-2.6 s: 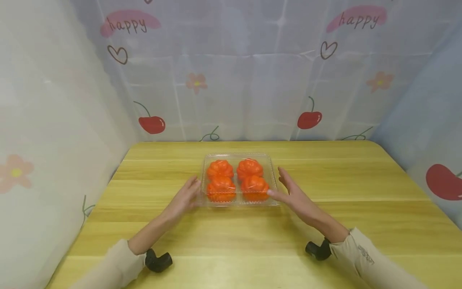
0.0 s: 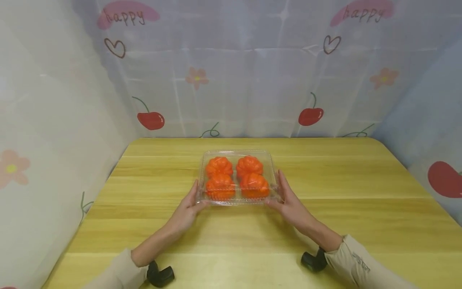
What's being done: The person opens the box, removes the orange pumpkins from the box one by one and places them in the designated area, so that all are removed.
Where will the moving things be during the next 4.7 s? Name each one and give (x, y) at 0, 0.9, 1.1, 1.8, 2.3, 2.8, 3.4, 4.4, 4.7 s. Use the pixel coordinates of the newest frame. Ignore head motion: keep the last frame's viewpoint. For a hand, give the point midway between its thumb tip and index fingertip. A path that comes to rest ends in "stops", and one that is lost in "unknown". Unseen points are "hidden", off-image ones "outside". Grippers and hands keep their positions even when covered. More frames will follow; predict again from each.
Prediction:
clear plastic clamshell box: (238, 177) (237, 172) stops
small orange pumpkin: (254, 186) (254, 186) (254, 186) (254, 186) (254, 186) (254, 186) (254, 187) (262, 181) (270, 175)
right hand: (273, 183) (271, 183) (271, 184) (270, 179) (259, 176) (256, 182) (257, 183) (266, 180) (273, 178)

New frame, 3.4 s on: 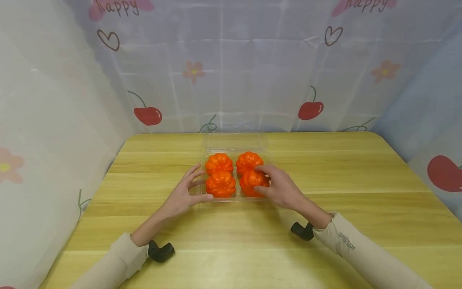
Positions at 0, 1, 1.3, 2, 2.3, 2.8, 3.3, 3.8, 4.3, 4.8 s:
small orange pumpkin: (253, 183) (262, 177) (270, 172) (281, 171) (286, 173) (291, 170) (296, 166) stops
right hand: (256, 179) (266, 177) (273, 174) (284, 173) (289, 172) (294, 168) (298, 165) stops

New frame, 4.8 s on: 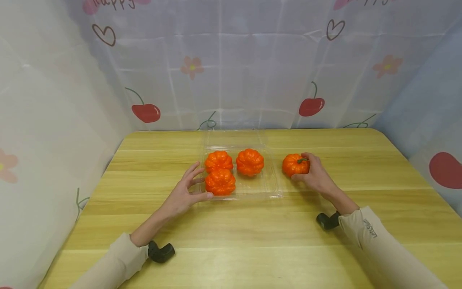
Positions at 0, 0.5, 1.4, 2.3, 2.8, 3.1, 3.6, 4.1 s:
right hand: (299, 166) (298, 162) (256, 158) (250, 163) (249, 165) (249, 162) stops

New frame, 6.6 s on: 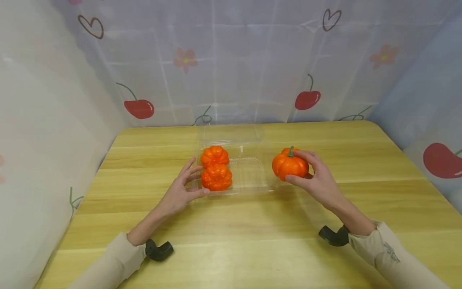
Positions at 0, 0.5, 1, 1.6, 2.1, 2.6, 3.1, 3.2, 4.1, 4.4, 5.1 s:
small orange pumpkin: (290, 166) (309, 166) (323, 163) (326, 160) (322, 162) stops
right hand: (290, 164) (309, 163) (322, 161) (327, 159) (322, 162) (322, 162) (323, 162) (322, 161) (301, 159) (273, 165) (222, 172)

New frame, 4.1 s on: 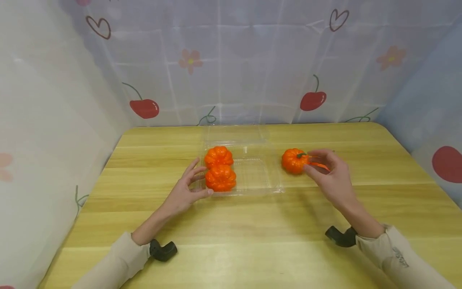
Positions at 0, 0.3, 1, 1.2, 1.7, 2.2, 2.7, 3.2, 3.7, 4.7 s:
small orange pumpkin: (220, 178) (220, 178) (220, 178) (220, 178) (220, 178) (222, 179) (222, 179) (223, 178) (225, 172) (250, 171)
right hand: (307, 161) (277, 166) (226, 172) (223, 171) (221, 172) (223, 173) (224, 172) (224, 172) (229, 166) (253, 173)

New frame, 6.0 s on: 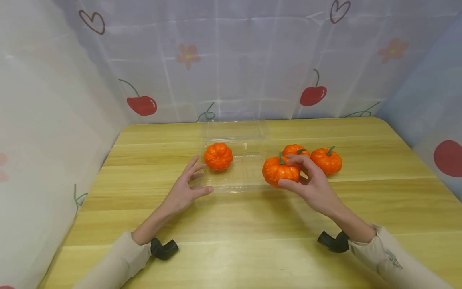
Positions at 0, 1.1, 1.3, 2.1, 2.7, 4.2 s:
small orange pumpkin: (281, 172) (303, 180) (302, 182) (303, 181) stops
right hand: (286, 174) (304, 177) (304, 178) (305, 180) (305, 178) (223, 151)

